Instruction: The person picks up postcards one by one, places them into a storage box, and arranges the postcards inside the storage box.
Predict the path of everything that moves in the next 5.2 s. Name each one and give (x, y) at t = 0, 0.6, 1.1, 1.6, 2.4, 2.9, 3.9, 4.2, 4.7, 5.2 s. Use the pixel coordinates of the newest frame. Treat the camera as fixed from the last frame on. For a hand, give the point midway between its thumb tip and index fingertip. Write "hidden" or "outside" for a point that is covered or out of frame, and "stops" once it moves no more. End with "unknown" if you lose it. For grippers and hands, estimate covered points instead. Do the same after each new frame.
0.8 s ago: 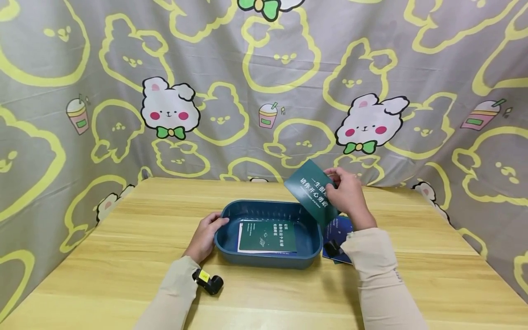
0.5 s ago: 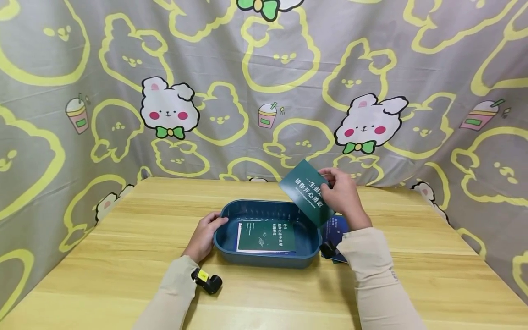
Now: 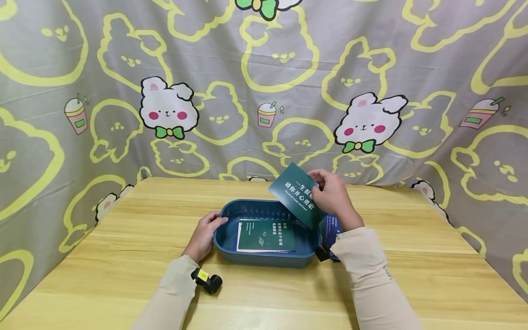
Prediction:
green postcard with white text: (299, 195) (286, 203) (280, 208) (276, 214) (274, 225) (273, 225) (272, 231) (271, 231) (270, 234) (269, 237)
right hand: (313, 181) (299, 190) (292, 196) (288, 201) (281, 212) (280, 217) (277, 226) (278, 227) (275, 229) (281, 229)

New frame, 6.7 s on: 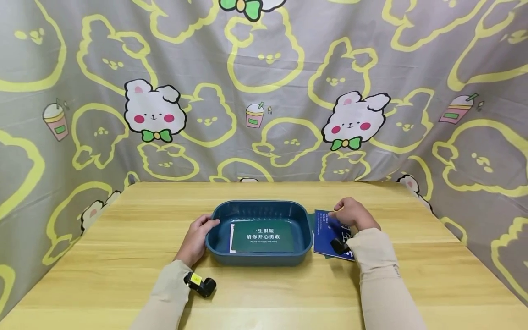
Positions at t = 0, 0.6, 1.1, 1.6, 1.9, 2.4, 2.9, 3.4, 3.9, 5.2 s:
blue postcard with large white characters: (332, 234) (335, 234) (337, 229) (344, 212) (340, 210) (333, 202) (326, 197) (323, 194) (317, 195) (299, 197)
right hand: (336, 217) (347, 229) (353, 222) (358, 200) (352, 197) (345, 186) (340, 181) (333, 180) (327, 178) (307, 178)

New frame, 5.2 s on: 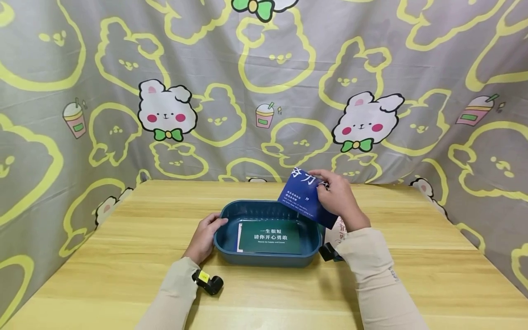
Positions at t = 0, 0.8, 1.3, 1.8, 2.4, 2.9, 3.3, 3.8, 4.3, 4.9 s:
blue postcard with large white characters: (308, 198) (294, 201) (291, 201) (284, 203) (282, 207) (279, 213) (278, 219) (275, 227) (274, 230) (274, 231)
right hand: (317, 179) (302, 183) (300, 183) (294, 188) (291, 194) (286, 200) (282, 205) (277, 212) (274, 216) (278, 221)

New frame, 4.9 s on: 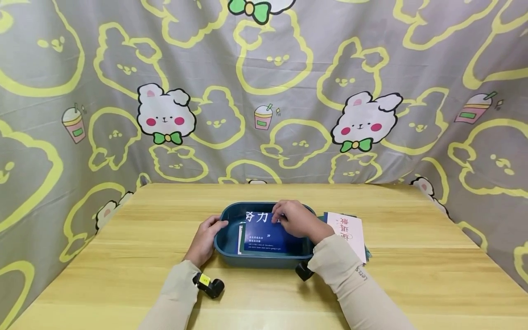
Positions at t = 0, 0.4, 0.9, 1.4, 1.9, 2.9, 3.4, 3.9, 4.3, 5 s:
right hand: (278, 222) (275, 226) (274, 229) (274, 232) (273, 224) (326, 194) (349, 220) (351, 241) (355, 240) (363, 230)

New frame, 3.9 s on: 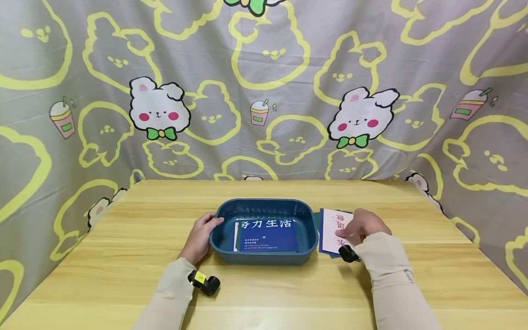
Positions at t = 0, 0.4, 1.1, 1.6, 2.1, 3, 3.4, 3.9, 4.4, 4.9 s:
pink postcard with red characters: (339, 232) (339, 233) (342, 231) (345, 226) (345, 220) (345, 209) (343, 205) (337, 199) (330, 195) (326, 193)
right hand: (347, 238) (351, 237) (359, 227) (359, 218) (357, 207) (358, 192) (356, 189) (350, 181) (343, 175) (338, 172)

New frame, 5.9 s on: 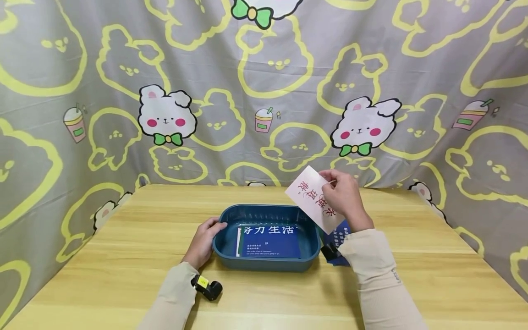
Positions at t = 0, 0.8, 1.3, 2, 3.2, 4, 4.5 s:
pink postcard with red characters: (316, 199) (306, 201) (298, 201) (290, 208) (277, 225) (272, 234) (272, 236)
right hand: (326, 179) (314, 180) (305, 181) (295, 190) (279, 210) (273, 221) (275, 227)

